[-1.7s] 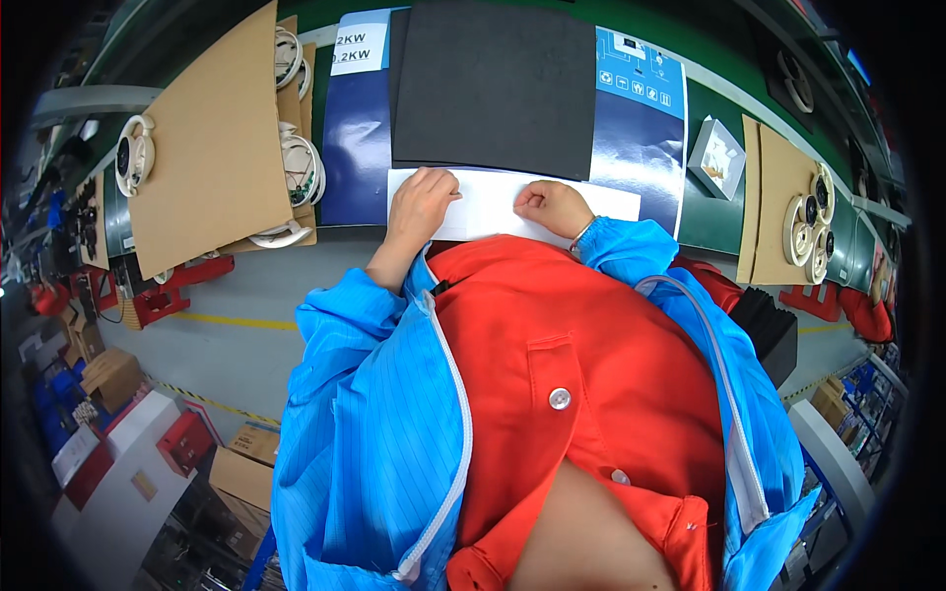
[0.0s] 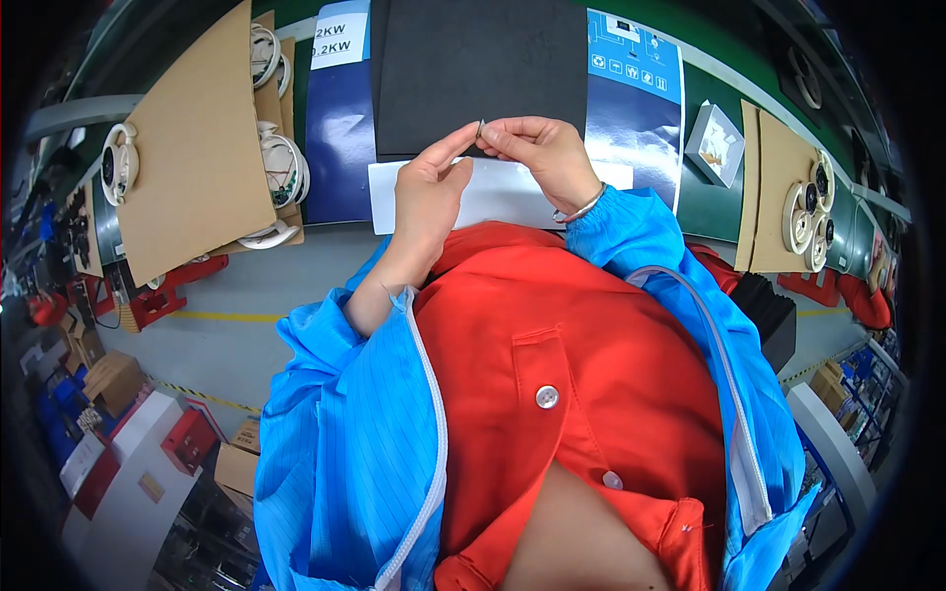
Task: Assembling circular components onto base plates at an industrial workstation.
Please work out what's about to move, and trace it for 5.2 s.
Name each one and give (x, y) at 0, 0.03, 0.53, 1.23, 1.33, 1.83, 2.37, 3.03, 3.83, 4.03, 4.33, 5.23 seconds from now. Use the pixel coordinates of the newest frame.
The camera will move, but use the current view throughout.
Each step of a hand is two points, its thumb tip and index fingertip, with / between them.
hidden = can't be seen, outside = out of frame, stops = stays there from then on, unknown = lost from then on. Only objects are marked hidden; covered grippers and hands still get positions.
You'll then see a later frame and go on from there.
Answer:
white folded headphones with black speaker disc: (120, 164) (120, 164) (120, 164) (120, 164) (120, 164) (120, 164) (113, 173) (420, 64) (519, 118) (518, 116) (522, 120) (506, 119)
small black adhesive patch: (482, 129) (482, 128) (484, 122) (300, 127) (253, 141) hidden hidden hidden (530, 50) (533, 49) (534, 34) (520, 34)
left hand: (471, 163)/(476, 129) (471, 162)/(475, 128) (479, 167)/(476, 125) (297, 136)/(301, 123) (237, 147)/(242, 130) (146, 195)/(117, 192) (142, 125)/(113, 118) (358, 153)/(400, 127) (508, 101)/(539, 58) (500, 97)/(539, 58) (499, 96)/(532, 40) (448, 70)/(522, 46)
right hand: (489, 133)/(482, 129) (489, 133)/(482, 129) (494, 135)/(495, 121) (727, 139)/(728, 137) (732, 149)/(732, 145) (669, 82)/(663, 68) (555, 100)/(543, 93) (572, 75)/(567, 62) (573, 106)/(568, 93) (571, 92)/(564, 83) (535, 87)/(520, 88) (524, 116)/(518, 107)

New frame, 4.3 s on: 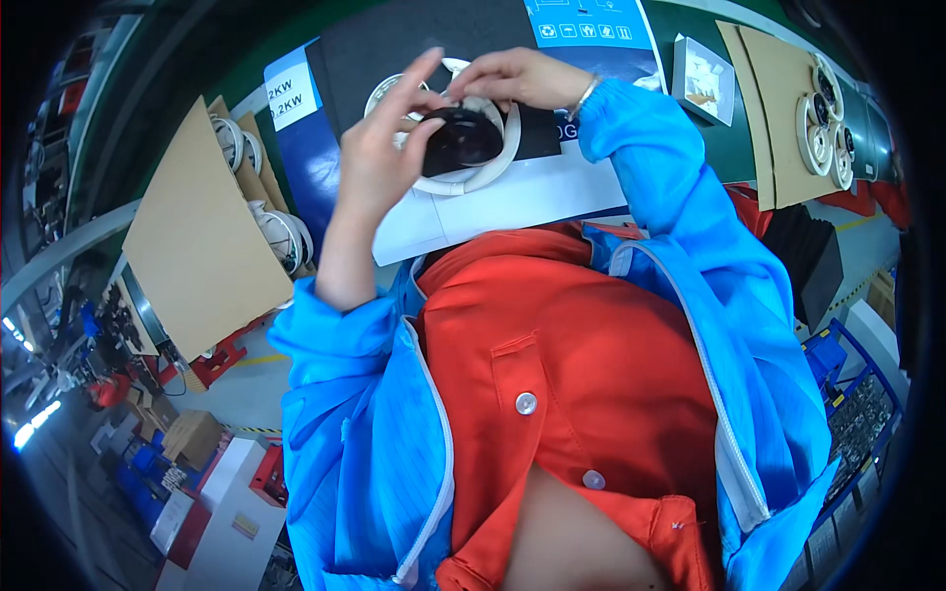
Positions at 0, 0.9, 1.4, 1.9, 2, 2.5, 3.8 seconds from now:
left hand: (429, 120)/(430, 55) (383, 104)/(439, 55) (447, 129)/(441, 89) (447, 127)/(450, 97) (447, 126)/(450, 97) (452, 122)/(451, 97) (440, 135)/(450, 130)
right hand: (471, 90)/(459, 94) (473, 121)/(467, 112) (482, 121)/(479, 106) (466, 105)/(472, 100) (465, 104)/(472, 101) (466, 107)/(473, 97) (486, 136)/(483, 131)

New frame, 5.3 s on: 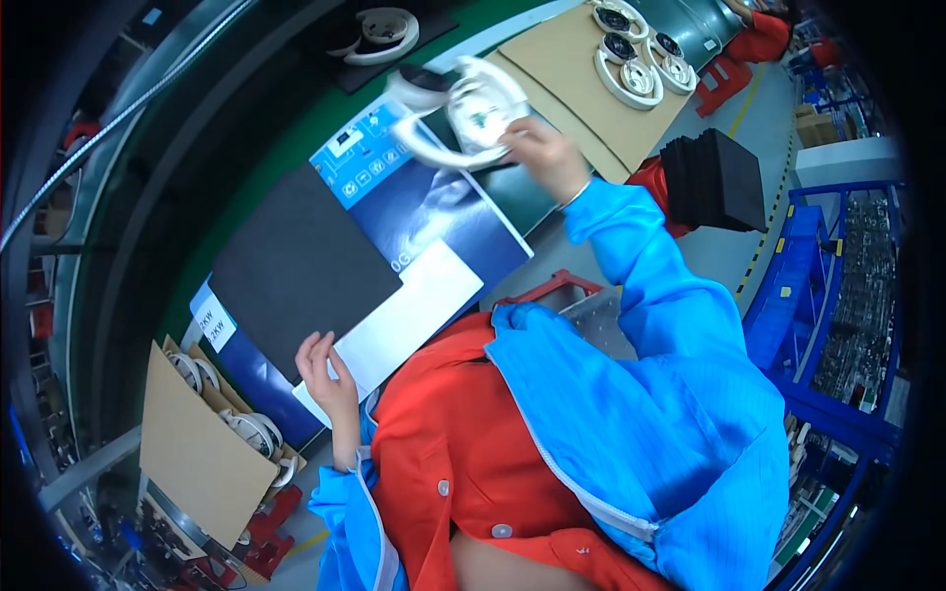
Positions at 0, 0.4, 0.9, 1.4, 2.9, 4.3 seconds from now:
white folded headphones with black speaker disc: (467, 114) (560, 49) (570, 50) stops
white folded headphones with black speaker disc: (628, 71) (628, 71) (638, 72) (640, 87) (621, 120) hidden
large brown cardboard sheet: (200, 451) (200, 451) (200, 451) (200, 451) (190, 449) (702, 102)
left hand: (331, 352)/(330, 338) (364, 351)/(365, 338) (371, 345)/(375, 332) (381, 341)/(386, 331) (259, 487)/(249, 490) (406, 357)/(418, 344)
right hand: (515, 151)/(508, 143) (566, 84)/(570, 77) (602, 90)/(619, 81) (597, 107)/(606, 99) (258, 435)/(256, 417) (604, 132)/(607, 123)

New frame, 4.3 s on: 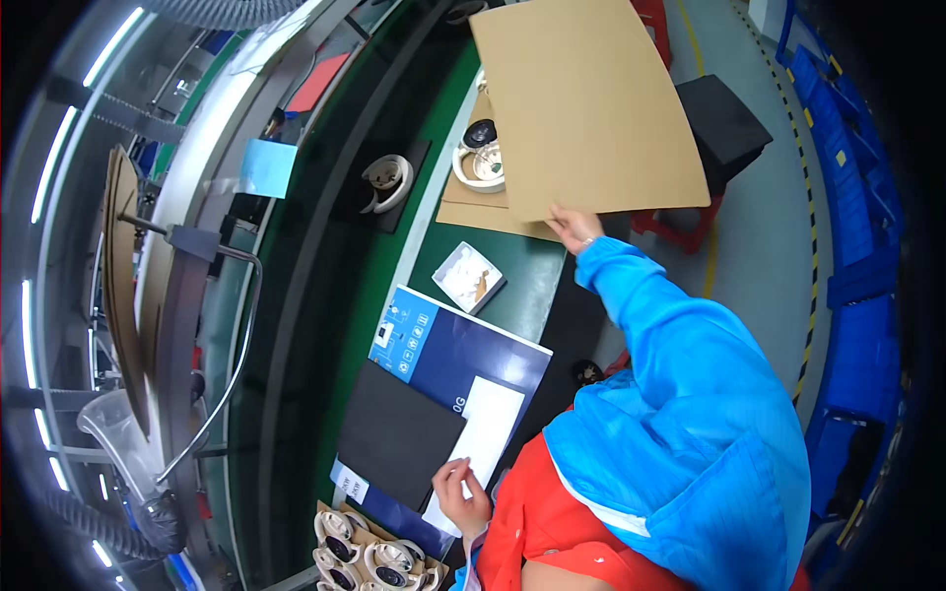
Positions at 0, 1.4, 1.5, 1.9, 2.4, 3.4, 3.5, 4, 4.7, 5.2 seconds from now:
white folded headphones with black speaker disc: (393, 566) (393, 566) (393, 566) (415, 561) (400, 560) (386, 451) stops
large brown cardboard sheet: (588, 111) (489, 187) stops
left hand: (466, 474)/(467, 464) (407, 552)/(391, 556) (400, 571)/(386, 576) (382, 569)/(375, 564) (367, 567)/(358, 560) (463, 488)/(446, 488) (466, 487)/(449, 487) (466, 490)/(452, 492) (443, 496)/(430, 475) (442, 490)/(431, 469)
right hand: (552, 205)/(554, 191) (463, 418)/(453, 408) (457, 413)/(446, 401) (462, 433)/(455, 430) (476, 467)/(469, 464) (478, 471)/(472, 471) (478, 471)/(472, 471) (477, 470)/(473, 470) (434, 474)/(435, 466) (434, 466)/(434, 459)

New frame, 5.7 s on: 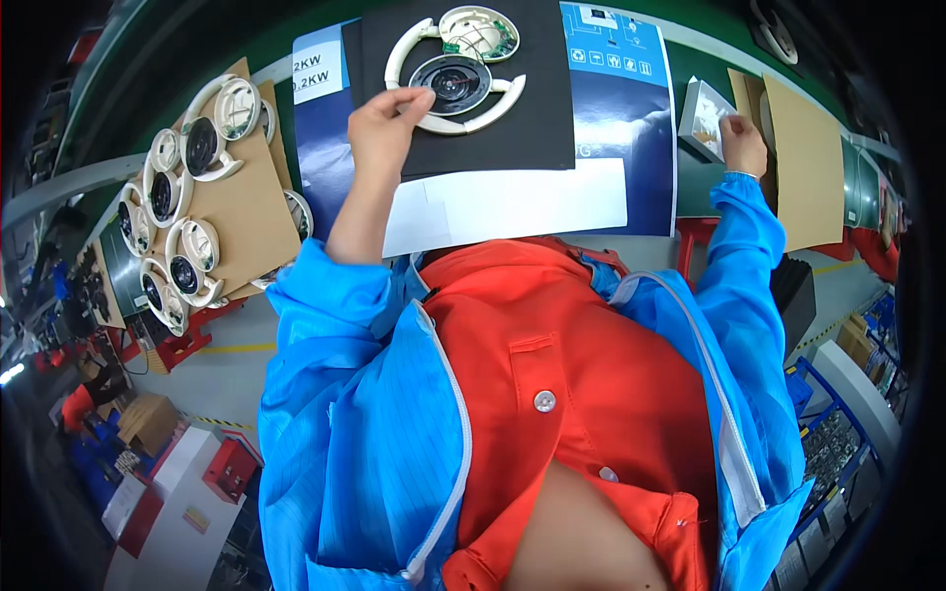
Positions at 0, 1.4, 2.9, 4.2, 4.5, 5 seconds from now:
white folded headphones with black speaker disc: (455, 77) (467, 120) (471, 134) (478, 115) (479, 116) (469, 120)
small black adhesive patch: (430, 92) outside hidden hidden hidden hidden
left hand: (433, 100)/(423, 88) (418, 60)/(434, 6) (475, 122)/(477, 101) (476, 126)/(495, 108) (469, 121)/(491, 100) (418, 121)/(409, 95)
right hand: (720, 117)/(722, 115) (512, 120)/(523, 91) (492, 108)/(494, 107) (489, 142)/(493, 141) (491, 139)/(492, 138) (487, 154)/(488, 137)

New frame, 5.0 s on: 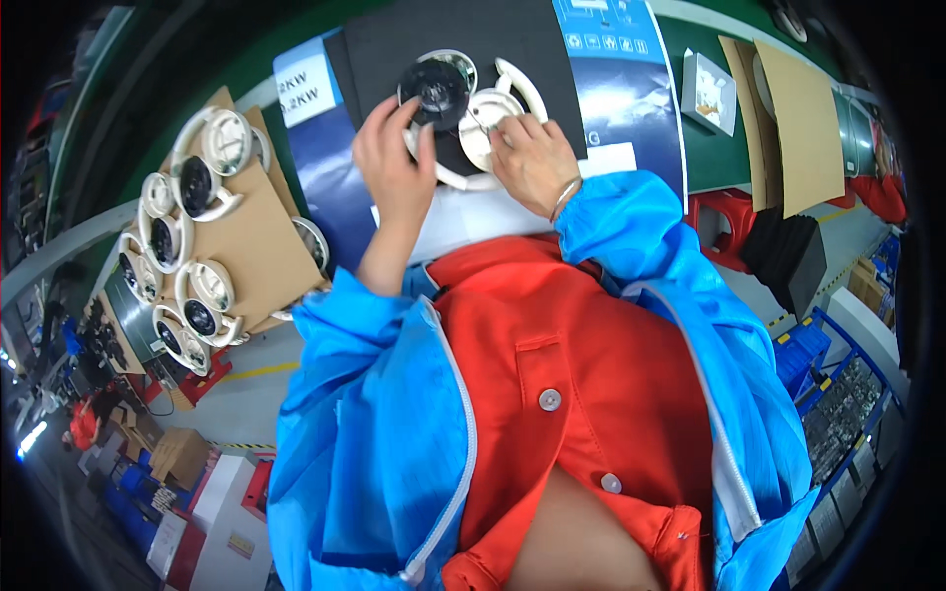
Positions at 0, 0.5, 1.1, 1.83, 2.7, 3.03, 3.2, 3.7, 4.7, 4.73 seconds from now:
white folded headphones with black speaker disc: (473, 123) (464, 133) (512, 53) outside outside stops
black foam mat: (464, 83) (461, 89) (494, 30) outside outside stops
left hand: (426, 133)/(413, 108) (385, 182)/(360, 170) (396, 142)/(377, 128) (476, 204)/(466, 181) (472, 227)/(460, 210) (474, 227)/(468, 202) (466, 231)/(461, 209) (468, 216)/(467, 177) (506, 200)/(506, 165) (509, 200)/(508, 165)
right hand: (499, 158)/(498, 141) (555, 147)/(563, 121) (623, 72)/(614, 60) outside (528, 203)/(520, 191) (530, 202)/(524, 194) (524, 202)/(519, 196) (482, 193)/(490, 183) (525, 175)/(523, 171) (526, 175)/(524, 171)

